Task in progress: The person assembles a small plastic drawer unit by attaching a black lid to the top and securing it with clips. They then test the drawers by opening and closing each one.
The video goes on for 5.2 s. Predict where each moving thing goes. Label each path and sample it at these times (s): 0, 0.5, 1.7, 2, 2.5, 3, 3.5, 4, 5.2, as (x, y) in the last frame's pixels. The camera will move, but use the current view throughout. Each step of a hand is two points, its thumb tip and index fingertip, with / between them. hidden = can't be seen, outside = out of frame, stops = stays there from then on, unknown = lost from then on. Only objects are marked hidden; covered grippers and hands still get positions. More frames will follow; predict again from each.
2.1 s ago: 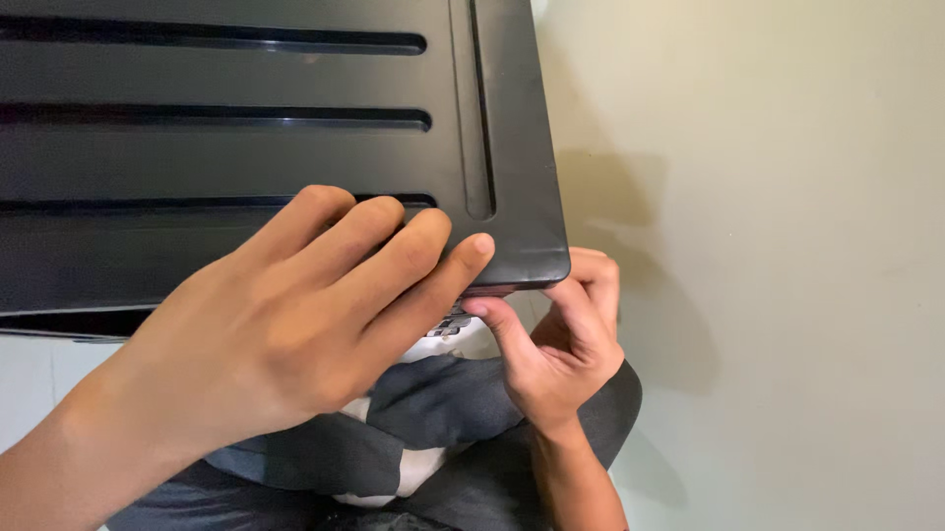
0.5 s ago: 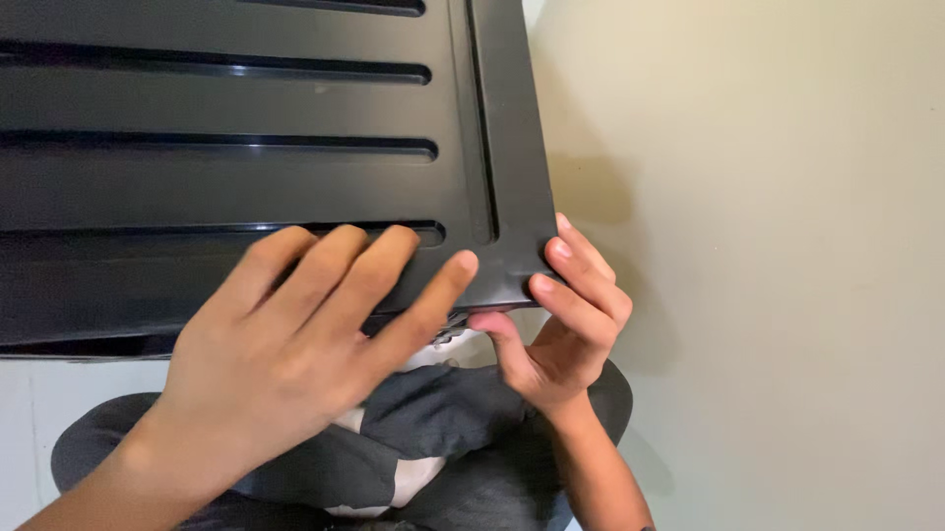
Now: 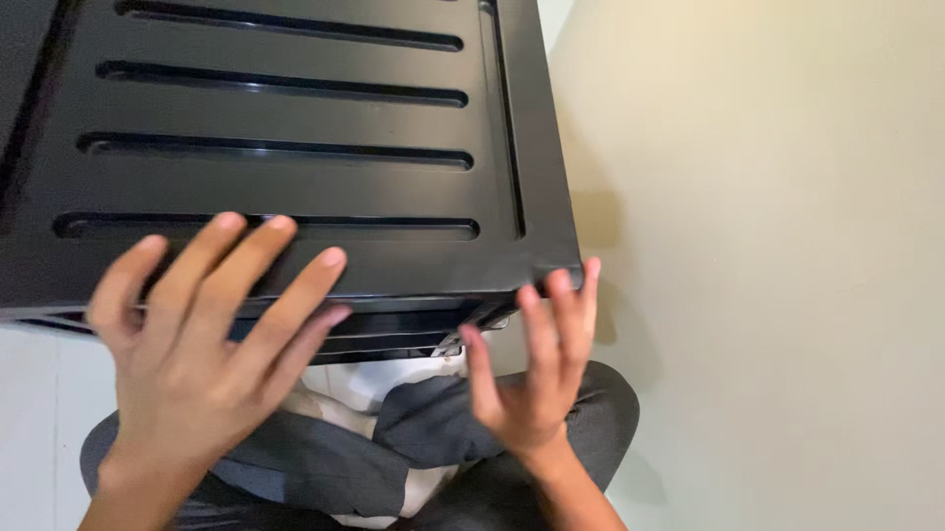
plastic drawer unit with black lid: (281, 148) (297, 149) (374, 163) (384, 160) (414, 176) (378, 176) (347, 153) (358, 151) (359, 147)
gray drawer with green latch: hidden hidden (199, 241) (212, 250) (257, 270) (326, 295) (371, 250) (393, 266) (394, 273)
gray drawer with blue latch: hidden hidden (239, 292) (252, 303) (268, 309) (322, 334) (354, 308) (368, 313) (384, 315)
left hand: (333, 329)/(334, 262) (162, 323)/(93, 264) (321, 416)/(317, 327) (149, 189)/(200, 136) (171, 154)/(192, 114) (240, 251)/(206, 200) (264, 249)/(233, 191) (271, 277)/(241, 239) (263, 303)/(219, 260)
right hand: (469, 325)/(529, 289) (438, 320)/(471, 288) (498, 267)/(538, 213) (387, 391)/(446, 309) (361, 397)/(380, 382) (448, 362)/(468, 341) (473, 285)/(489, 244) (490, 294)/(512, 263) (477, 285)/(506, 220)

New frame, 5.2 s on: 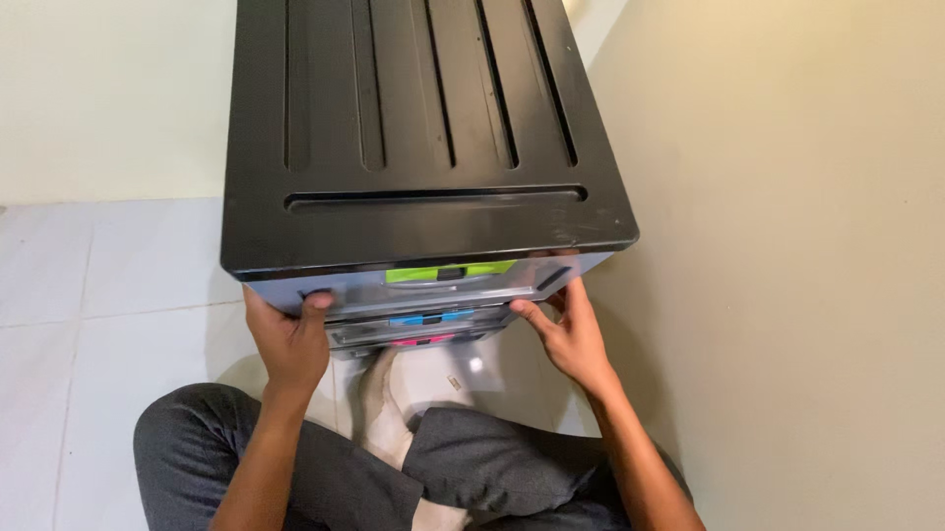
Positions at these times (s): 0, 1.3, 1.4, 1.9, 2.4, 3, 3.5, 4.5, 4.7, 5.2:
plastic drawer unit with black lid: (425, 170) (438, 189) (437, 192) (438, 198) (437, 200) (434, 193) (440, 162) (463, 152) (450, 166) (442, 129)
gray drawer with green latch: (443, 286) (444, 229) (444, 233) (448, 276) (451, 292) (448, 289) (446, 216) (462, 202) (451, 211) (442, 221)
gray drawer with blue latch: (430, 324) (422, 298) (421, 301) (425, 319) (424, 323) (420, 326) (425, 285) (453, 283) (446, 292) (433, 259)
left hand: (326, 303)/(285, 260) (338, 292)/(300, 243) (337, 294)/(296, 244) (340, 332)/(305, 296) (331, 332)/(301, 299) (304, 323)/(281, 287) (329, 274)/(283, 228) (352, 259)/(301, 214) (351, 237)/(298, 184) (313, 227)/(258, 193)
right hand: (516, 305)/(547, 247) (545, 282)/(526, 257) (530, 287)/(524, 261) (493, 313)/(507, 298) (491, 320)/(511, 287) (511, 311)/(533, 284) (510, 269)/(521, 242) (556, 241)/(571, 199) (554, 236)/(565, 197) (547, 253)/(563, 226)

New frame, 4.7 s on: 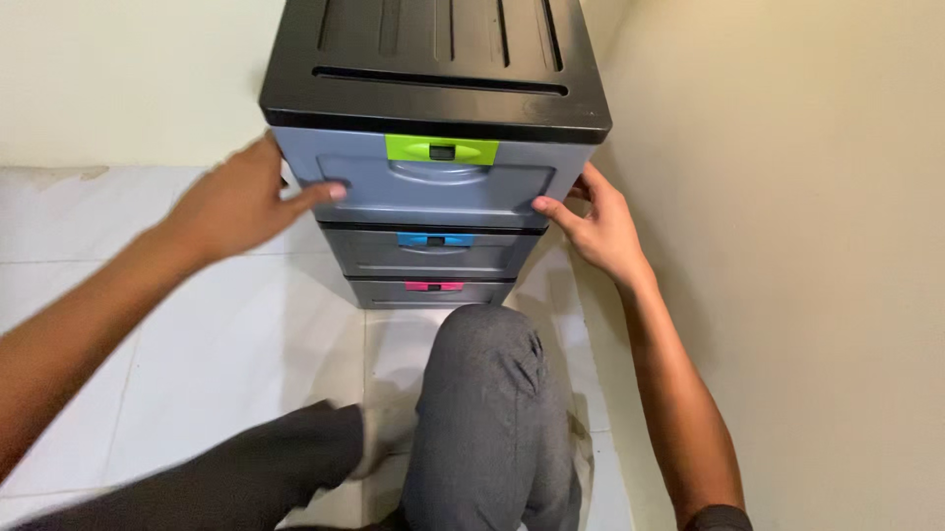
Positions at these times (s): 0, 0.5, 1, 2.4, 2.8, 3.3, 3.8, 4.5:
plastic drawer unit with black lid: (436, 133) (433, 101) (432, 113) (395, 68) (397, 50) (406, 57) (414, 80) (413, 82)
gray drawer with green latch: (437, 176) (437, 214) hidden (428, 243) (424, 255) stops
gray drawer with blue latch: (433, 252) (426, 243) hidden (405, 241) (408, 245) (411, 251) (415, 257) (417, 259)
left hand: (343, 193)/(303, 150) (315, 190)/(272, 162) (301, 264)/(270, 223) (271, 140)/(278, 139) (289, 158)/(254, 122) (377, 171)/(355, 113) (326, 149)/(293, 121) (300, 141)/(299, 149)
right hand: (537, 201)/(550, 166) (533, 221)/(551, 197) (546, 252)/(550, 217) (557, 148)/(565, 124) (518, 162)/(542, 127) (433, 176)/(458, 111) (516, 137)/(551, 122) (545, 138)/(543, 173)

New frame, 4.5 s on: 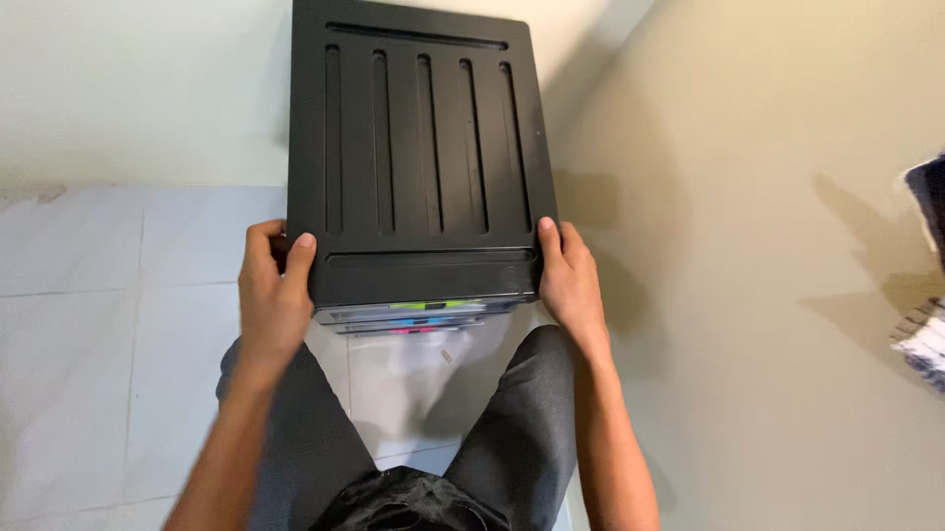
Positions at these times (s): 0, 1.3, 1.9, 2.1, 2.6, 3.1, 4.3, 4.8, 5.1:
plastic drawer unit with black lid: (421, 170) (419, 157) (418, 150) (419, 146) (432, 161) stops
left hand: (305, 236)/(300, 233) (390, 152)/(369, 103) (377, 121)/(351, 83) (352, 101)/(336, 90) (271, 241)/(295, 219) (312, 333)/(309, 299) (325, 291)/(311, 303) (323, 287)/(312, 318) (310, 299)/(308, 334)
right hand: (551, 220)/(545, 242) (470, 156)/(489, 107) (485, 139)/(494, 111) (509, 158)/(512, 125) (574, 286)/(557, 261) (551, 320)/(554, 289) (552, 284)/(544, 301) (558, 283)/(555, 302) (563, 305)/(557, 317)

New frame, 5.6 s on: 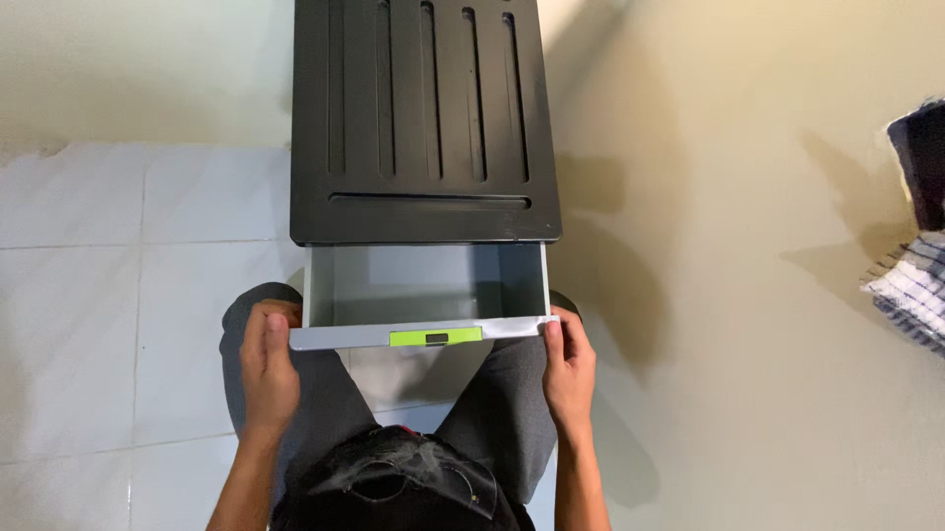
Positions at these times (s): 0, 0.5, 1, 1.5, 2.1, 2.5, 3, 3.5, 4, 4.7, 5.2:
plastic drawer unit with black lid: (424, 122) (424, 122) (424, 122) (424, 122) (424, 122) (424, 122) (424, 122) (424, 122) (420, 119) (416, 150) (431, 181)
gray drawer with green latch: (428, 298) (422, 331) (421, 330) (421, 326) (421, 316) (422, 286) (423, 250) (425, 242) (426, 244) (426, 248) (438, 234)
gray drawer with blue latch: (421, 278) (421, 278) (421, 278) (421, 278) (421, 278) (421, 278) (421, 278) (421, 278) (418, 274) (417, 277) (428, 258)
left hand: (272, 312)/(294, 333) (260, 357)/(303, 386) (252, 368)/(299, 403) (253, 373)/(305, 401) (254, 349)/(307, 371) (250, 303)/(291, 301) (257, 234)/(293, 191) (254, 217)/(300, 198) (252, 219)/(300, 220) (278, 228)/(313, 219) (315, 245)/(331, 238)
right hand: (551, 323)/(542, 313) (555, 368)/(539, 369) (565, 384)/(540, 389) (569, 395)/(541, 392) (564, 352)/(542, 358) (565, 307)/(550, 281) (579, 246)/(551, 203) (578, 230)/(537, 200) (584, 241)/(538, 216) (570, 247)/(547, 226) (539, 240)/(522, 223)

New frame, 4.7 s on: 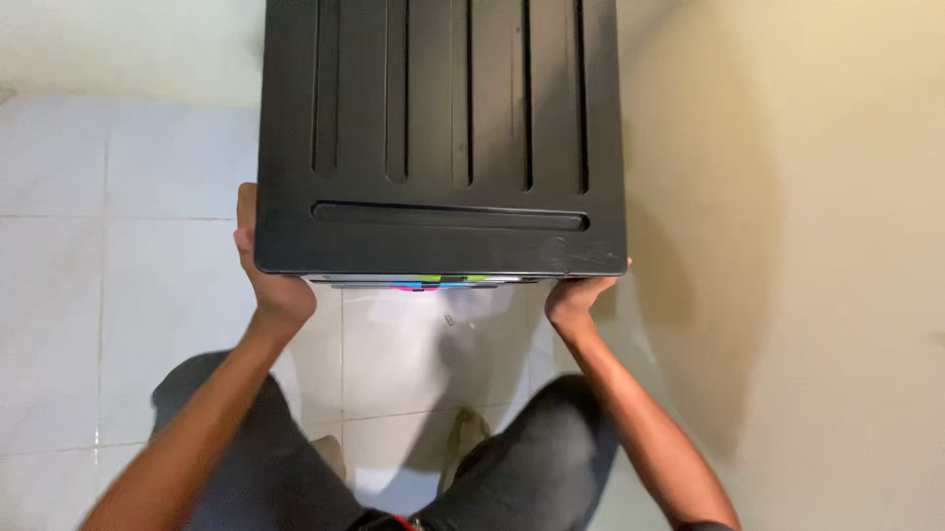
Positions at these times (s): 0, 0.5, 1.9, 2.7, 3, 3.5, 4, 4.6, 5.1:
plastic drawer unit with black lid: (440, 133) (455, 167) (477, 179) stops
gray drawer with green latch: (449, 279) (460, 247) (471, 254) stops
gray drawer with blue latch: (430, 285) (442, 257) (452, 280) (457, 302) (455, 307) (453, 309) (451, 312) (455, 299) (450, 278)
left hand: (246, 231)/(299, 215) (306, 241)/(328, 228) (377, 302)/(341, 295) (370, 372)/(355, 343) (365, 395)/(350, 366) (354, 418)/(342, 385) (348, 427)/(335, 392) (356, 384)/(344, 367) (353, 327)/(331, 308)
right hand: (620, 259)/(591, 229) (580, 245)/(556, 219) (536, 293)/(558, 297) (535, 350)/(553, 329) (533, 373)/(544, 336) (536, 396)/(552, 366) (542, 411)/(547, 378) (545, 371)/(563, 339) (534, 325)/(556, 306)

